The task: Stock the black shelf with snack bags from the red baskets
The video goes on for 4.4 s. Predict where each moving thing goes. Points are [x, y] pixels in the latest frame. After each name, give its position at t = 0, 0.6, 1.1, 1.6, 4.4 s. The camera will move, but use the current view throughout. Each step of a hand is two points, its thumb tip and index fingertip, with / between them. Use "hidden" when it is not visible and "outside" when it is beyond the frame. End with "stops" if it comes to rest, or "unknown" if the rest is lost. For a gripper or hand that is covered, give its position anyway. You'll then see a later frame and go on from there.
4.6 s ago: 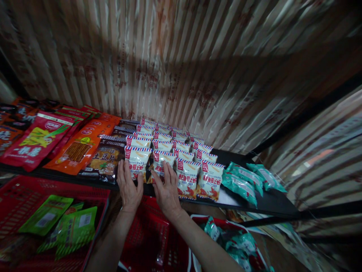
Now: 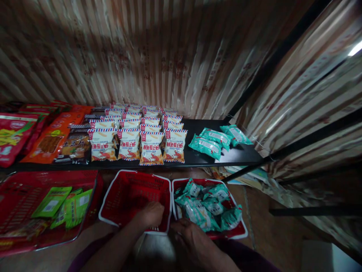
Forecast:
left hand: [158, 217]/[161, 219] [157, 210]/[161, 210] [169, 209]/[170, 212] unknown
right hand: [178, 235]/[172, 240] [180, 223]/[173, 225] [194, 197]/[186, 196] [195, 159]/[193, 149] [247, 181]/[239, 172]

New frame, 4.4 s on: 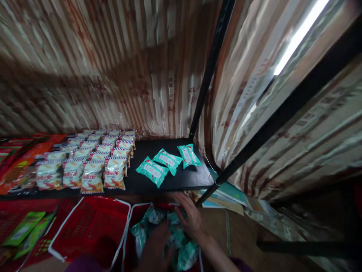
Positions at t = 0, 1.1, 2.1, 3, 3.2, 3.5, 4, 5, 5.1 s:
teal snack bag: [152, 171] [151, 166] [152, 166] [159, 168] [159, 172] [158, 171] [154, 169] [158, 181] [158, 181]
left hand: [170, 217]/[170, 205] [160, 183]/[159, 174] [152, 180]/[156, 171] [157, 186]/[164, 178] [157, 190]/[163, 180] [154, 184]/[151, 171] [153, 174]/[152, 169] [151, 170]/[154, 166] [151, 170]/[154, 168]
right hand: [177, 206]/[173, 196] [172, 187]/[167, 181] [175, 173]/[172, 164] [168, 184]/[169, 175] [165, 182]/[166, 176] [165, 180]/[165, 174] [165, 182]/[168, 171] [161, 185]/[160, 178] [160, 187]/[159, 179]

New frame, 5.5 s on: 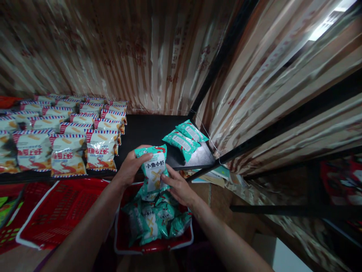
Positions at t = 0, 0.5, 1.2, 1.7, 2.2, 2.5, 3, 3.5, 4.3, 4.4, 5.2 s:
teal snack bag: [153, 168] [149, 164] [153, 164] [153, 167] [154, 166] [154, 165] [158, 160] [156, 166] [178, 146] [169, 149] [153, 156]
left hand: [154, 154]/[153, 149] [146, 147]/[145, 145] [145, 145]/[143, 147] [144, 147]/[142, 148] [144, 147]/[142, 148] [145, 146]/[143, 147] [148, 142]/[145, 140] [150, 145]/[144, 145] [160, 153]/[156, 145] [167, 154]/[162, 144] [143, 143]/[148, 144]
right hand: [163, 175]/[158, 163] [158, 177]/[157, 165] [155, 184]/[156, 190] [158, 182]/[153, 186] [162, 178]/[163, 180] [164, 179]/[166, 175] [170, 175]/[170, 169] [171, 177]/[170, 165] [190, 166]/[188, 154] [185, 171]/[178, 161] [169, 176]/[171, 171]

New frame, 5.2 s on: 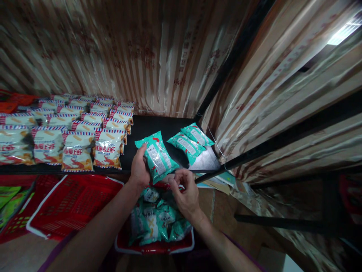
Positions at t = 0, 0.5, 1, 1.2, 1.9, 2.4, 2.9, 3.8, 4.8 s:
teal snack bag: [157, 157] [160, 158] [161, 158] [164, 156] [163, 156] [166, 158] [165, 156] [168, 156] [174, 157]
left hand: [148, 144]/[152, 145] [151, 144]/[157, 148] [153, 144]/[160, 148] [160, 149]/[162, 149] [164, 152]/[162, 150] [164, 153]/[165, 149] [167, 161]/[164, 150] [162, 155]/[167, 149] [169, 160]/[167, 145]
right hand: [172, 178]/[173, 173] [170, 174]/[171, 175] [169, 175]/[171, 178] [172, 173]/[172, 174] [179, 168]/[175, 165] [178, 167]/[177, 164] [179, 167]/[182, 158] [169, 176]/[177, 156] [176, 169]/[177, 156]

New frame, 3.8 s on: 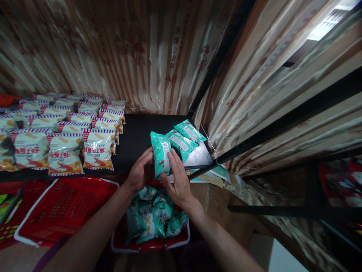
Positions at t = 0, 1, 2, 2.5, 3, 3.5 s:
teal snack bag: [161, 154] [166, 154] [158, 157] [160, 151] [146, 117] [139, 112]
left hand: [154, 154]/[159, 147] [161, 158]/[158, 143] [156, 156]/[156, 162] [152, 151]/[150, 146] [141, 124]/[138, 118] [135, 122]/[133, 113]
right hand: [162, 174]/[169, 153] [168, 166]/[170, 153] [166, 166]/[166, 157] [161, 159]/[160, 153] [148, 123]/[152, 118] [141, 117]/[144, 112]

